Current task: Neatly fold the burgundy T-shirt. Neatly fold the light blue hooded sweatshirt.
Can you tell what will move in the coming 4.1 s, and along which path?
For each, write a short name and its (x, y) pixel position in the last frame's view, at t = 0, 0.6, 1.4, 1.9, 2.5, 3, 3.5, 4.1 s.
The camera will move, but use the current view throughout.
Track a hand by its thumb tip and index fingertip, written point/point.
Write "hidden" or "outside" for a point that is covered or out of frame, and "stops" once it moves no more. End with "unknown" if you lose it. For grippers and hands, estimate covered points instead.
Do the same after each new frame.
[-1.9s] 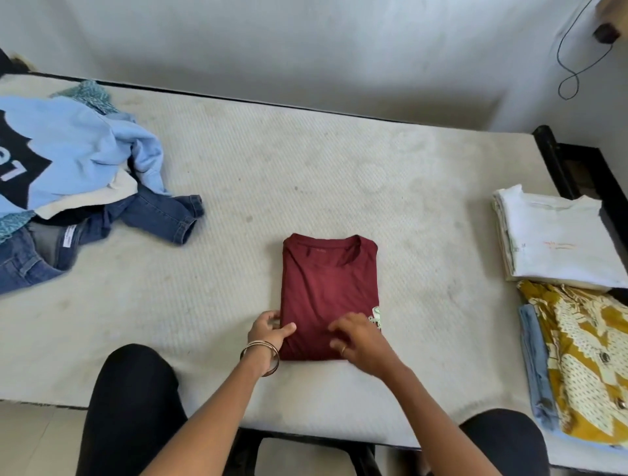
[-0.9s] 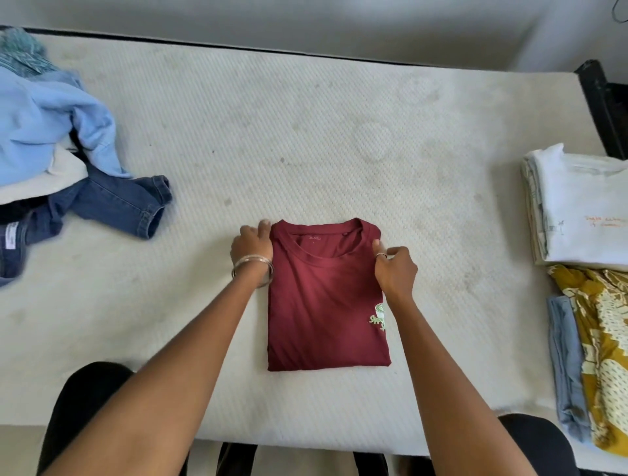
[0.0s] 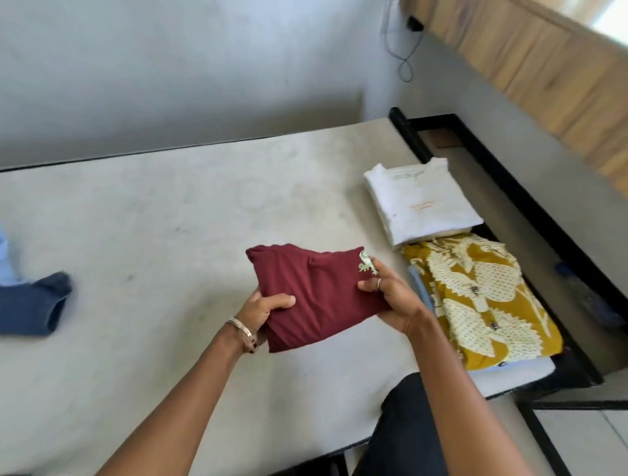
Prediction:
burgundy T-shirt: (316, 294) (422, 193) (421, 193) (416, 193) stops
light blue hooded sweatshirt: outside outside outside outside outside outside outside (225, 244)
left hand: (295, 302)/(295, 285) (409, 225)/(408, 219) (366, 240)/(375, 238) (231, 282)/(244, 280) outside outside outside outside
right hand: (359, 292)/(348, 263) (460, 208)/(467, 196) (423, 233)/(419, 213) (284, 262)/(268, 256) outside outside outside (155, 124)/(154, 114)

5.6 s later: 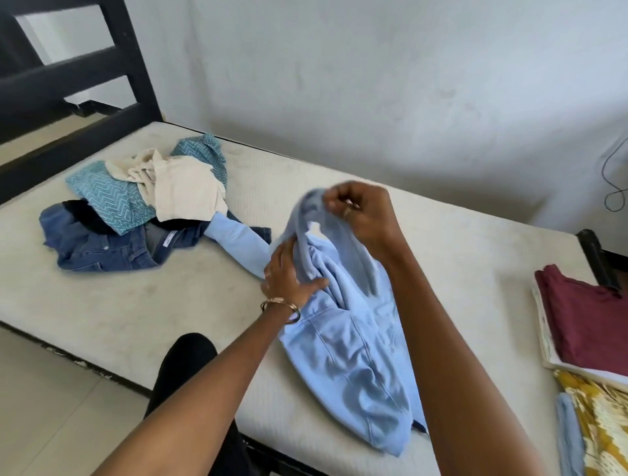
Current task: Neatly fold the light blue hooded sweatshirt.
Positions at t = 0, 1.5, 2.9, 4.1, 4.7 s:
light blue hooded sweatshirt: (343, 329) (330, 265) (351, 248) (378, 263) (370, 288)
left hand: (327, 274)/(295, 248) (333, 338)/(323, 315) (294, 220)/(296, 221) (298, 187)/(300, 187) (263, 318)/(277, 317)
right hand: (331, 207)/(325, 197) (379, 320)/(377, 321) (448, 243)/(469, 238) (474, 266)/(472, 269) (470, 362)/(490, 375)

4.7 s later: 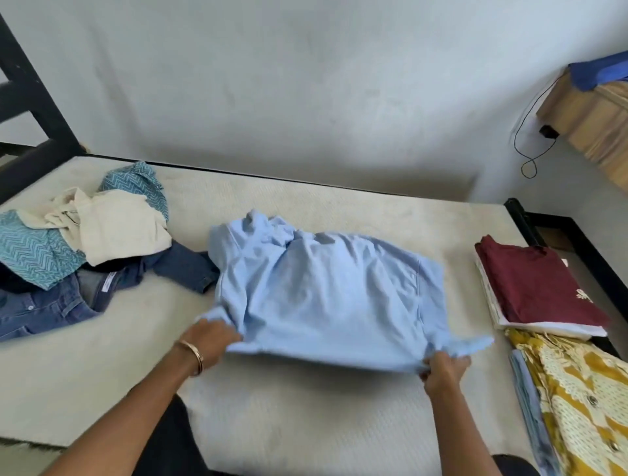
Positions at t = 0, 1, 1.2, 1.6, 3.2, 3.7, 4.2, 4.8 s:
light blue hooded sweatshirt: (324, 294) (324, 312) (324, 313) (325, 312) (331, 291) (329, 298) (327, 294) (328, 292)
left hand: (223, 348)/(237, 342) (295, 356)/(291, 292) (295, 349)/(295, 292) (304, 343)/(327, 321) (300, 315)/(292, 292) (278, 356)/(225, 333) (250, 260)/(254, 268) (249, 317)/(244, 308)
right hand: (430, 343)/(450, 351) (425, 331)/(441, 324) (437, 346)/(450, 350) (455, 363)/(469, 353) (445, 327)/(464, 329) (288, 374)/(290, 371) (250, 347)/(279, 287) (348, 306)/(361, 311)

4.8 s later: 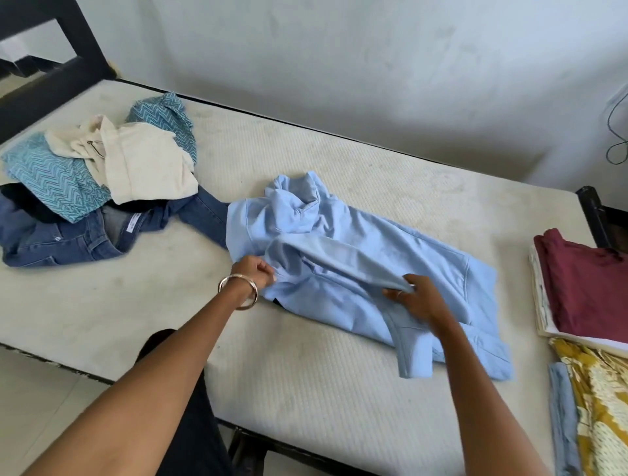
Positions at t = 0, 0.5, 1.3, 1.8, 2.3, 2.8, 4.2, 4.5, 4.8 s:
light blue hooded sweatshirt: (363, 270) (353, 266) (356, 270) (358, 272) (360, 270) (359, 268) (349, 261) stops
left hand: (273, 282)/(269, 271) (258, 253)/(255, 240) (263, 273)/(287, 256) (307, 280)/(303, 248) (296, 251)/(291, 246) (341, 314)/(349, 290) (203, 183)/(208, 190) (182, 214)/(165, 209) (268, 261)/(257, 252)
right hand: (383, 290)/(397, 296) (431, 257)/(429, 242) (452, 313)/(434, 292) (420, 328)/(435, 302) (453, 330)/(466, 326) (387, 321)/(392, 302) (319, 281)/(337, 259) stops

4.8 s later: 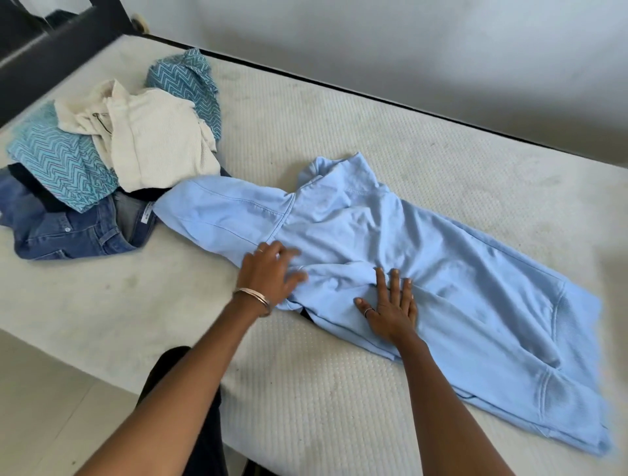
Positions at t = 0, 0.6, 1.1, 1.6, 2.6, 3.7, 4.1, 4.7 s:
left hand: (298, 272)/(285, 257) (298, 265)/(283, 250) (291, 312)/(289, 260) (295, 294)/(296, 260) (347, 302)/(357, 282) (395, 239)/(425, 200) (392, 238)/(408, 199) (377, 234)/(384, 239)
right hand: (358, 300)/(381, 268) (327, 319)/(338, 290) (321, 303)/(326, 303) (329, 284)/(334, 271) (375, 305)/(386, 279) (561, 276)/(549, 270) (495, 267)/(507, 243) (594, 349)/(576, 328)

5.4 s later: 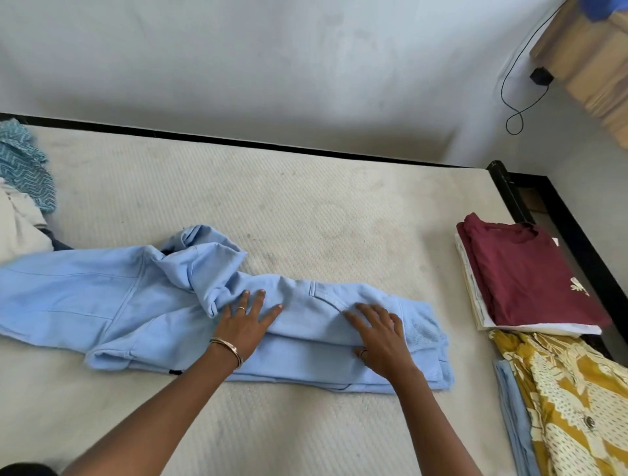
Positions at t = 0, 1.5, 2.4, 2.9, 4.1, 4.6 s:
light blue hooded sweatshirt: (257, 326) (258, 327) (233, 319) (226, 316) (229, 328) (236, 326)
left hand: (236, 350)/(263, 319) (296, 356)/(292, 305) (149, 258)/(167, 256) (144, 256)/(153, 254) (168, 292)/(175, 299) (228, 309)/(226, 300)
right hand: (363, 370)/(351, 325) (381, 307)/(399, 292) (215, 283)/(207, 257) (252, 287)/(258, 265) (368, 335)/(364, 308) (375, 325)/(390, 314)

